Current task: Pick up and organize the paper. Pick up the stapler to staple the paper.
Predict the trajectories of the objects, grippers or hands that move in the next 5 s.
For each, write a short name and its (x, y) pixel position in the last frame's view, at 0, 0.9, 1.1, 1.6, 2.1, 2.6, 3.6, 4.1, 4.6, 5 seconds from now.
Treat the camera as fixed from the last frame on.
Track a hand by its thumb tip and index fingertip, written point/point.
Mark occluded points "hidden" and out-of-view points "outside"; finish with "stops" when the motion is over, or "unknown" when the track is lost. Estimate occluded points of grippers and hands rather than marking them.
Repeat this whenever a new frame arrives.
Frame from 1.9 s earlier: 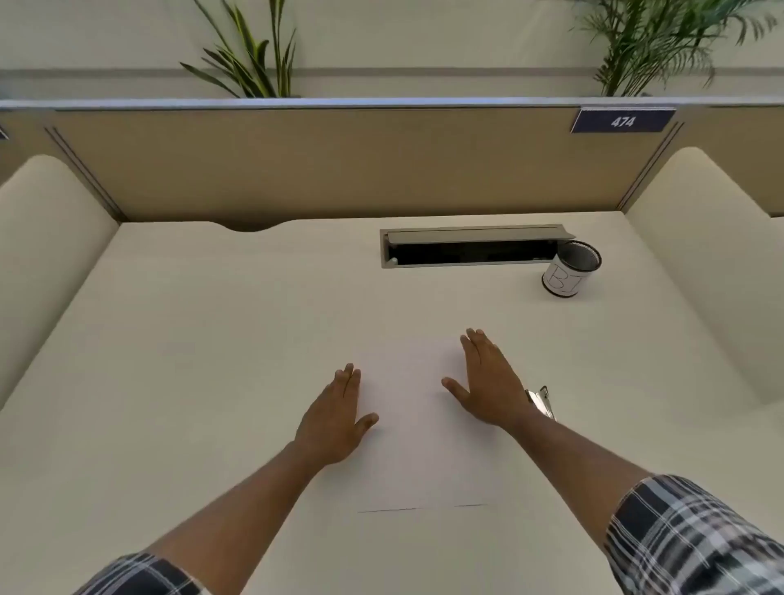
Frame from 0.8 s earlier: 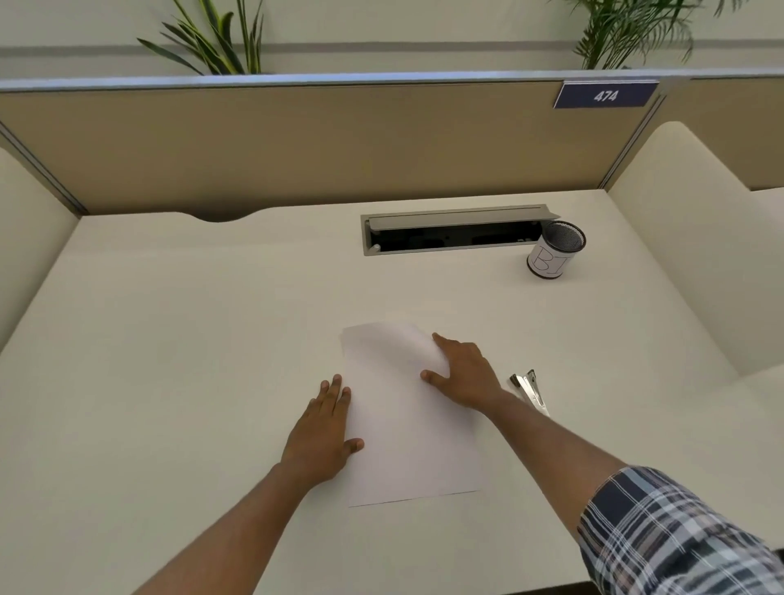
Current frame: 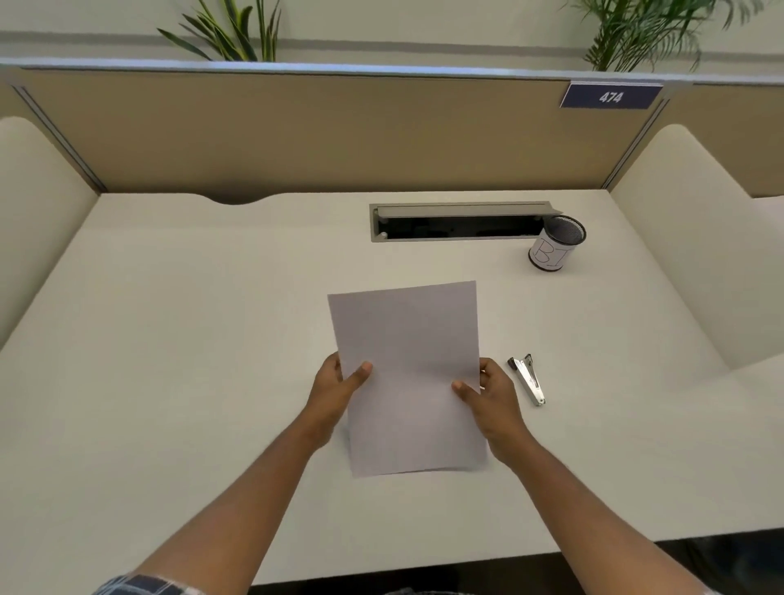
white paper sheets: (410, 380) (410, 352) (420, 352) (399, 357) (398, 367) (410, 366) (405, 327) (395, 350) (396, 356) (391, 344)
small metal stapler: (529, 380) (529, 380) (529, 380) (529, 380) (529, 380) (529, 380) (529, 380) (529, 380) (524, 369) (496, 425)
left hand: (370, 363)/(360, 349) (363, 357)/(359, 343) (351, 344)/(354, 346) (332, 338)/(273, 297) (335, 379)/(327, 365) (351, 333)/(359, 325) (363, 356)/(357, 341) (357, 374)/(352, 357) (356, 382)/(352, 367) (351, 372)/(347, 358)
right hand: (455, 384)/(461, 366) (448, 364)/(447, 361) (463, 346)/(502, 315) (473, 351)/(473, 351) (460, 374)/(463, 371) (442, 333)/(439, 316) (452, 357)/(448, 355) (479, 352)/(481, 350) (512, 369)/(534, 367) (493, 415)/(488, 410)

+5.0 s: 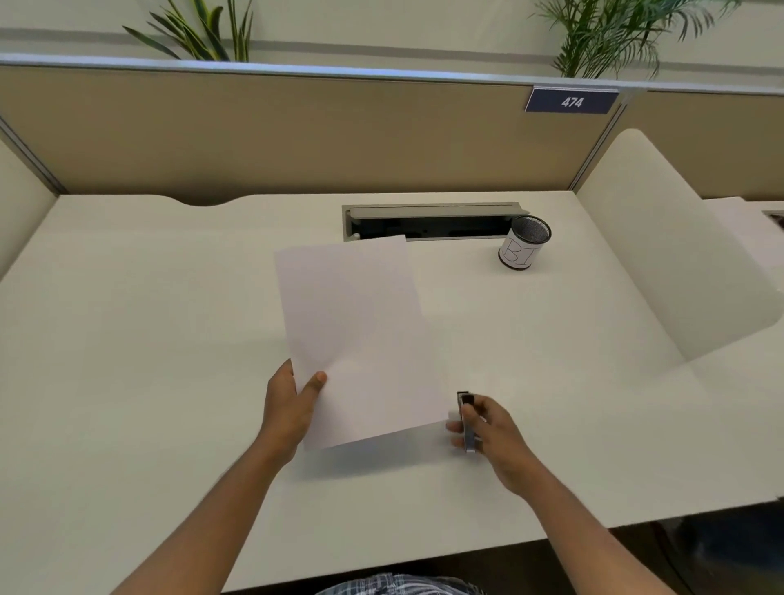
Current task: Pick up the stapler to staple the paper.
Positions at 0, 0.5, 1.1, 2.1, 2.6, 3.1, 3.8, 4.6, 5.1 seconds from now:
white paper sheets: (360, 343) (348, 342) (355, 348) (357, 348) (357, 346) (355, 346) (340, 343) (333, 345) (338, 356)
small metal stapler: (467, 421) (438, 450) (439, 445) (438, 438) (439, 433) (437, 432) (440, 434) (448, 413) (440, 399)
left hand: (319, 372)/(315, 358) (310, 374)/(306, 360) (313, 377)/(309, 361) (317, 376)/(311, 363) (317, 375)/(312, 361) (314, 375)/(309, 360) (303, 375)/(299, 360) (298, 378)/(296, 365) (301, 388)/(304, 377)
right hand: (461, 410)/(457, 406) (435, 430)/(427, 428) (430, 425)/(423, 425) (430, 422)/(425, 418) (430, 419)/(424, 418) (428, 418)/(423, 418) (440, 406)/(423, 418) (439, 415)/(444, 400) (430, 406)/(435, 380)

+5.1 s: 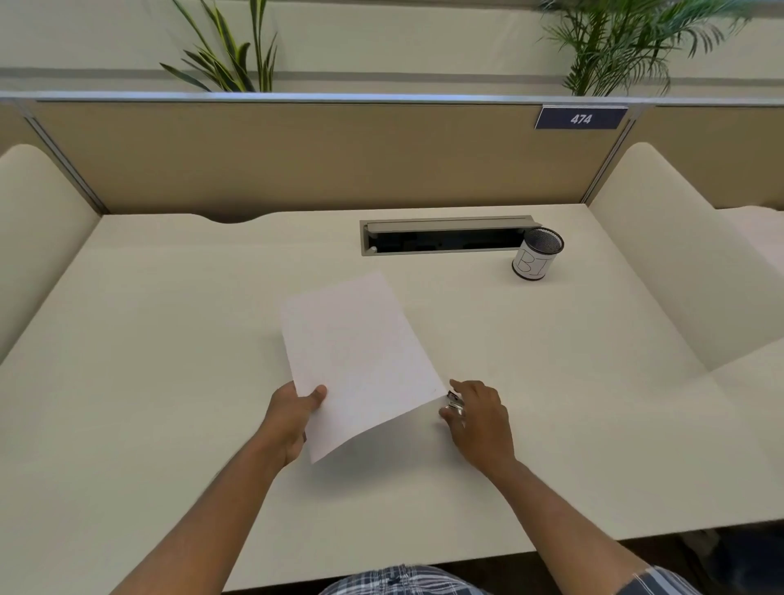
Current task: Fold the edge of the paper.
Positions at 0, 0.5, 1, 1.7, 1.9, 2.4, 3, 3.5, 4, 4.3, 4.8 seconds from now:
white paper sheets: (358, 361) (356, 372) (364, 396) (376, 399) (375, 400) (374, 393) (370, 391) (369, 387) (380, 340) (376, 334) (368, 400)
small metal stapler: (457, 404) (447, 420) stops
left hand: (322, 390)/(326, 381) (323, 401)/(322, 401) (359, 355)/(354, 340) (377, 358)/(384, 363) (380, 360)/(385, 364) (381, 358)/(385, 367) (381, 350)/(372, 367) (379, 348)/(365, 361) (374, 322)/(350, 310) (382, 327)/(375, 318) (346, 309)/(352, 309)
right hand: (447, 411)/(451, 386) (440, 387)/(428, 378) (415, 369)/(410, 369) (399, 366)/(393, 364) (399, 367)/(392, 369) (396, 358)/(389, 375) (395, 362)/(386, 369) (395, 357)/(385, 365) (409, 329)/(411, 324) (384, 338)/(381, 323) (379, 305)/(382, 291)

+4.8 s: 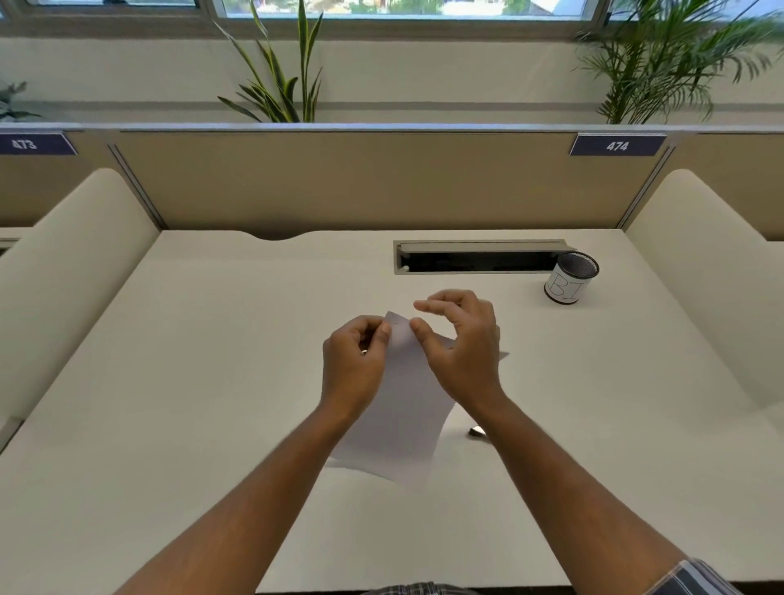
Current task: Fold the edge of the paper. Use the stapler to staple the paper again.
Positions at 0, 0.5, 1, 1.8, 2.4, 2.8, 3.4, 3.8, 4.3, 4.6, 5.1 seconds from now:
white paper sheets: (402, 411) (397, 433) (386, 436) (355, 431) (362, 438) (359, 447) (367, 446) (370, 446) (366, 444) (358, 439) (364, 441)
small metal stapler: (480, 434) (480, 434) (480, 434) (495, 428) (488, 422) (458, 400) (449, 395) (460, 395) (459, 401) stops
left hand: (384, 323)/(389, 323) (397, 336)/(399, 337) (409, 344)/(408, 340) (395, 364)/(399, 371) (404, 373)/(408, 376) (402, 374)/(408, 382) (417, 375)/(422, 383) (423, 377)/(428, 386) stops
right hand: (416, 320)/(418, 307) (415, 336)/(417, 344) (422, 338)/(424, 345) (497, 454)/(511, 429) (489, 415)/(494, 414) (459, 397)/(450, 405) (452, 402)/(447, 395) (457, 401)/(456, 392) (459, 406)/(453, 396) (458, 410)/(451, 398) (458, 410)/(458, 394)

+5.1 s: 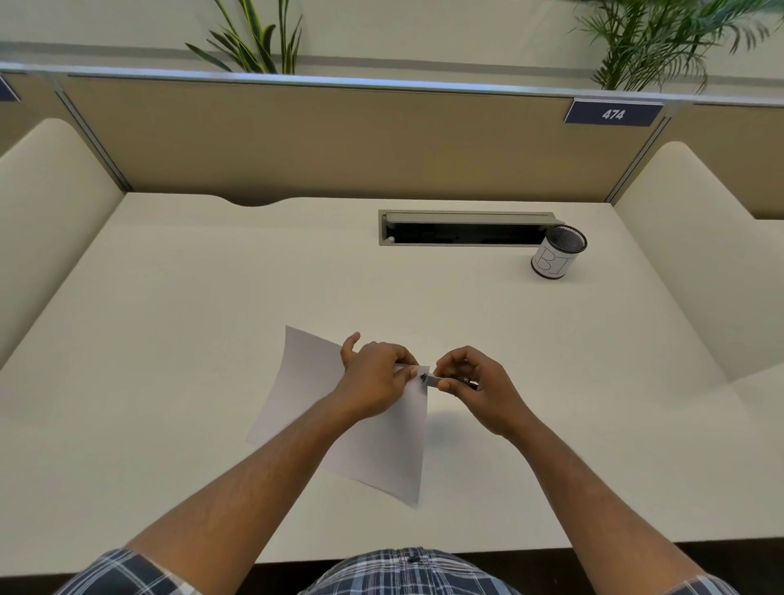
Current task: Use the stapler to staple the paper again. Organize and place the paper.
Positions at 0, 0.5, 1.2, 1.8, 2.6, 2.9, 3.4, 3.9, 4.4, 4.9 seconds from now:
white paper sheets: (345, 417) (360, 421) (354, 420) (361, 423) (367, 425) (389, 435) (365, 389) (357, 409) (358, 384) (364, 374)
left hand: (410, 357)/(416, 365) (411, 353)/(417, 362) (413, 352)/(417, 361) (423, 359)/(426, 368) (430, 364)/(433, 373) (436, 360)/(437, 368) (434, 351)/(435, 357) (411, 340)/(416, 347) (399, 316)/(403, 322) (402, 311)/(406, 317)
right hand: (442, 385)/(442, 370) (443, 378)/(449, 367) (441, 373)/(435, 368) (427, 384)/(447, 374) (445, 378)/(450, 368) (457, 372)/(456, 359) (461, 366)/(457, 355) (485, 359)/(484, 352) (532, 326)/(540, 323) (525, 332)/(535, 326)

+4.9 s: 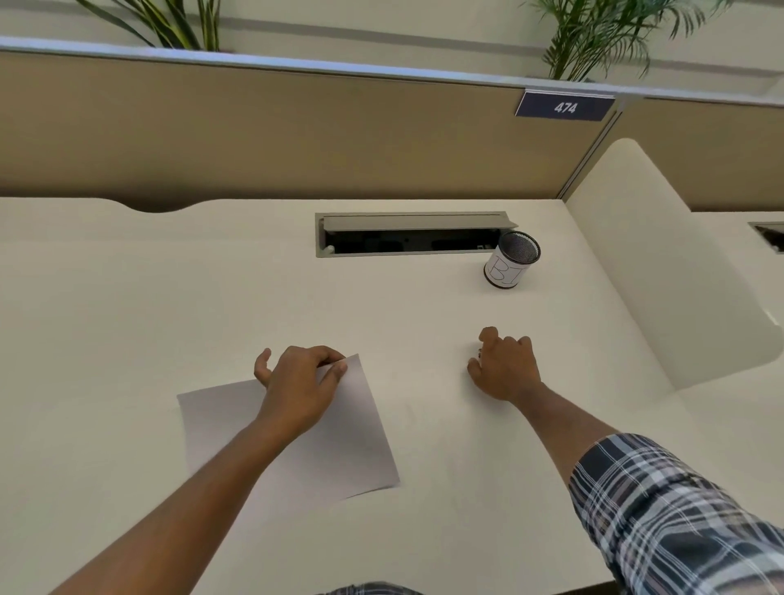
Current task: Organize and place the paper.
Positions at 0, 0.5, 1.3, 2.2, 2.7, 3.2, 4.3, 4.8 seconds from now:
white paper sheets: (292, 439) (289, 447) (293, 464) (349, 415) (345, 403) (351, 404) (335, 419) (346, 405)
small metal stapler: hidden (483, 374) (484, 399) (509, 466) stops
left hand: (336, 355)/(342, 361) (332, 366)/(338, 371) (334, 382)/(337, 386) (276, 387)/(281, 379) (273, 401)/(273, 380) (287, 407)/(284, 382) (247, 411)/(152, 370) (224, 406)/(213, 401)
right hand: (478, 356)/(489, 346) (485, 383)/(486, 373) (476, 405)/(482, 381) (408, 391)/(409, 385) (395, 398)/(399, 387) (393, 411)/(391, 404) (419, 400)/(417, 391) (426, 388)/(429, 380)

